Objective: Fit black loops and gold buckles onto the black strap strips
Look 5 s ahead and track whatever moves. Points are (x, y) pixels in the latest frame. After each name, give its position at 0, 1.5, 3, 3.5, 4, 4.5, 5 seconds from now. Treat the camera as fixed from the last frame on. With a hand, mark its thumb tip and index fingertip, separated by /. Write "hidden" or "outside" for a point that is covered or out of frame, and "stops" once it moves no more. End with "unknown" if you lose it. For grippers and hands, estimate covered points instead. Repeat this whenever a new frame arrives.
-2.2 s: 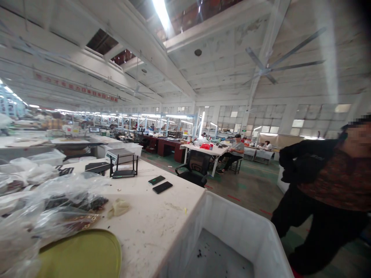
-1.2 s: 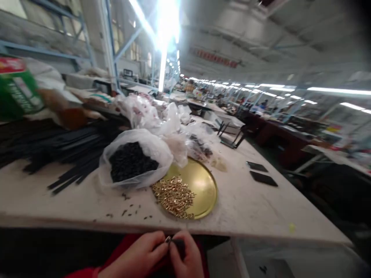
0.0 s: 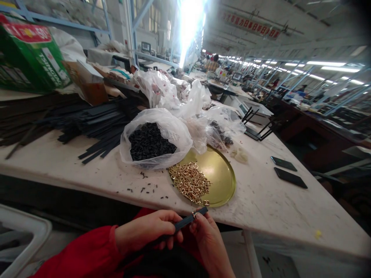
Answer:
black strap strip: (187, 221) (189, 225) (187, 225) (187, 226) (186, 227) (184, 230) (184, 230)
gold buckle: (194, 214) (191, 220) (191, 224) (187, 225) (184, 228) (192, 223) (192, 223)
left hand: (176, 235)/(184, 230) (185, 229)/(185, 231) (180, 234)/(186, 232) (185, 231)/(183, 244) (186, 232)/(186, 247) (181, 229)/(182, 240) (183, 231)/(182, 244)
right hand: (197, 213)/(197, 212) (193, 220)/(193, 215) (193, 226)/(192, 217) (190, 226)/(188, 220) (187, 228)/(184, 224) (193, 222)/(192, 221) (193, 221)/(192, 221)

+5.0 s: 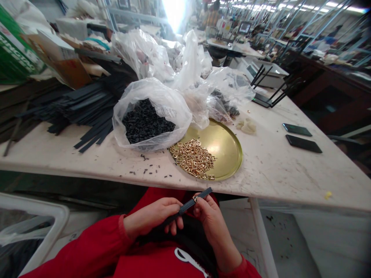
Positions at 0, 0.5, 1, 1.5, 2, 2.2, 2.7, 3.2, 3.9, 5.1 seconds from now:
black strap strip: (188, 205) (188, 206) (188, 205) (195, 201) (196, 203) (197, 204) (195, 204) (195, 191) (167, 165) (138, 184)
gold buckle: (196, 198) (195, 198) (193, 199) (187, 202) (190, 205) (191, 205) (188, 205) (185, 190) hidden hidden
left hand: (186, 207)/(187, 217) (187, 208)/(187, 218) (191, 212)/(188, 214) (191, 204)/(184, 210) (193, 207)/(188, 214) (191, 210)/(188, 214) (191, 209)/(186, 215) (186, 194)/(183, 198) (163, 168)/(164, 174) (134, 190)/(138, 196)
right hand: (197, 196)/(196, 196) (197, 197)/(196, 196) (195, 199)/(193, 198) (200, 199)/(197, 201) (198, 203)/(196, 209) (195, 205)/(196, 209) (194, 205)/(193, 207) (191, 194)/(190, 194) (165, 124)/(159, 122) (153, 181)/(152, 172)

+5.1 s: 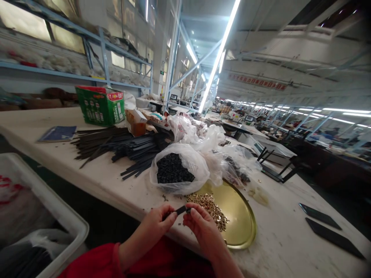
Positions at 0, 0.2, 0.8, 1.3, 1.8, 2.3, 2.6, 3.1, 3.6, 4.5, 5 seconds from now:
black strap strip: (180, 211) (188, 231) (187, 211) (184, 208) (184, 211) (184, 214) (183, 219) (185, 221) (189, 241) (188, 253) (189, 248)
gold buckle: hidden hidden hidden hidden hidden hidden hidden hidden (188, 245) (194, 252) (193, 248)
small black loop: (188, 210) (194, 233) (193, 209) (189, 207) (190, 211) (187, 213) (185, 217) (186, 220) (190, 240) hidden hidden
left hand: (178, 214)/(175, 221) (184, 236)/(181, 244) (184, 215)/(183, 222) (179, 210)/(178, 217) (180, 214)/(176, 220) (183, 218)/(183, 225) (182, 222)/(180, 232) (186, 225)/(187, 234) (189, 238)/(186, 255) (184, 250)/(184, 259) (184, 248)/(182, 258)
right hand: (192, 210)/(188, 206) (197, 231)/(194, 229) (196, 209)/(197, 209) (190, 206)/(190, 208) (191, 211)/(192, 211) (190, 213)/(190, 215) (187, 217)/(187, 221) (189, 222)/(187, 221) (193, 238)/(191, 237) (199, 249)/(196, 246) (196, 246)/(192, 242)

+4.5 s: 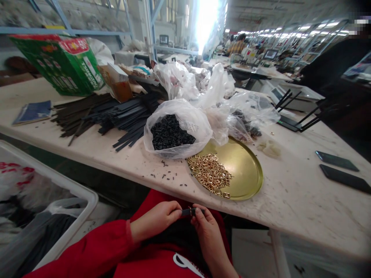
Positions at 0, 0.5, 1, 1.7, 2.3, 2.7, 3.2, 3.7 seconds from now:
black strap strip: (186, 213) (187, 209) (183, 213) (181, 219) (180, 220) (178, 233) (178, 240) (182, 200)
left hand: (180, 212)/(182, 218) (181, 210)/(180, 217) (177, 212)/(175, 222) (183, 212)/(181, 214) (179, 226)/(187, 219) (176, 240)/(185, 231) (175, 241)/(170, 253) (177, 201)/(174, 209)
right hand: (197, 209)/(195, 206) (194, 207)/(191, 202) (200, 214)/(191, 207) (182, 219)/(188, 216) (184, 217)/(186, 220) (182, 236)/(181, 239) (182, 239)/(181, 241) (181, 203)/(177, 198)

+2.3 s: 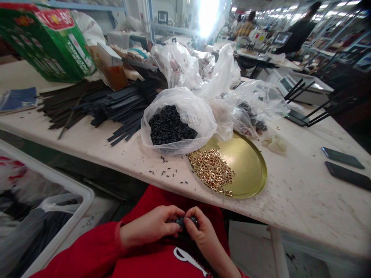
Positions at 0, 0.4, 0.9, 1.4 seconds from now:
black strap strip: (181, 222) (179, 236) (179, 243) (182, 202)
left hand: (180, 230)/(187, 221) (177, 246)/(186, 234) (175, 246)/(170, 257) (177, 204)/(174, 212)
right hand: (185, 219)/(187, 222) (183, 238)/(182, 242) (183, 241)/(181, 244) (182, 205)/(177, 199)

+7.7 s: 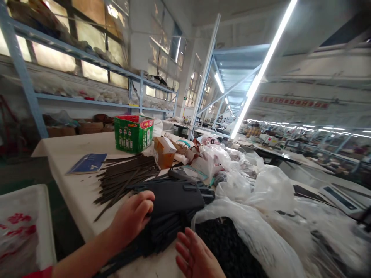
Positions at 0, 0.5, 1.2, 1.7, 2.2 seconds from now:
black smartphone: (173, 197) outside hidden hidden hidden
left hand: (144, 209)/(149, 213) outside unknown
right hand: (191, 233)/(187, 231) outside unknown

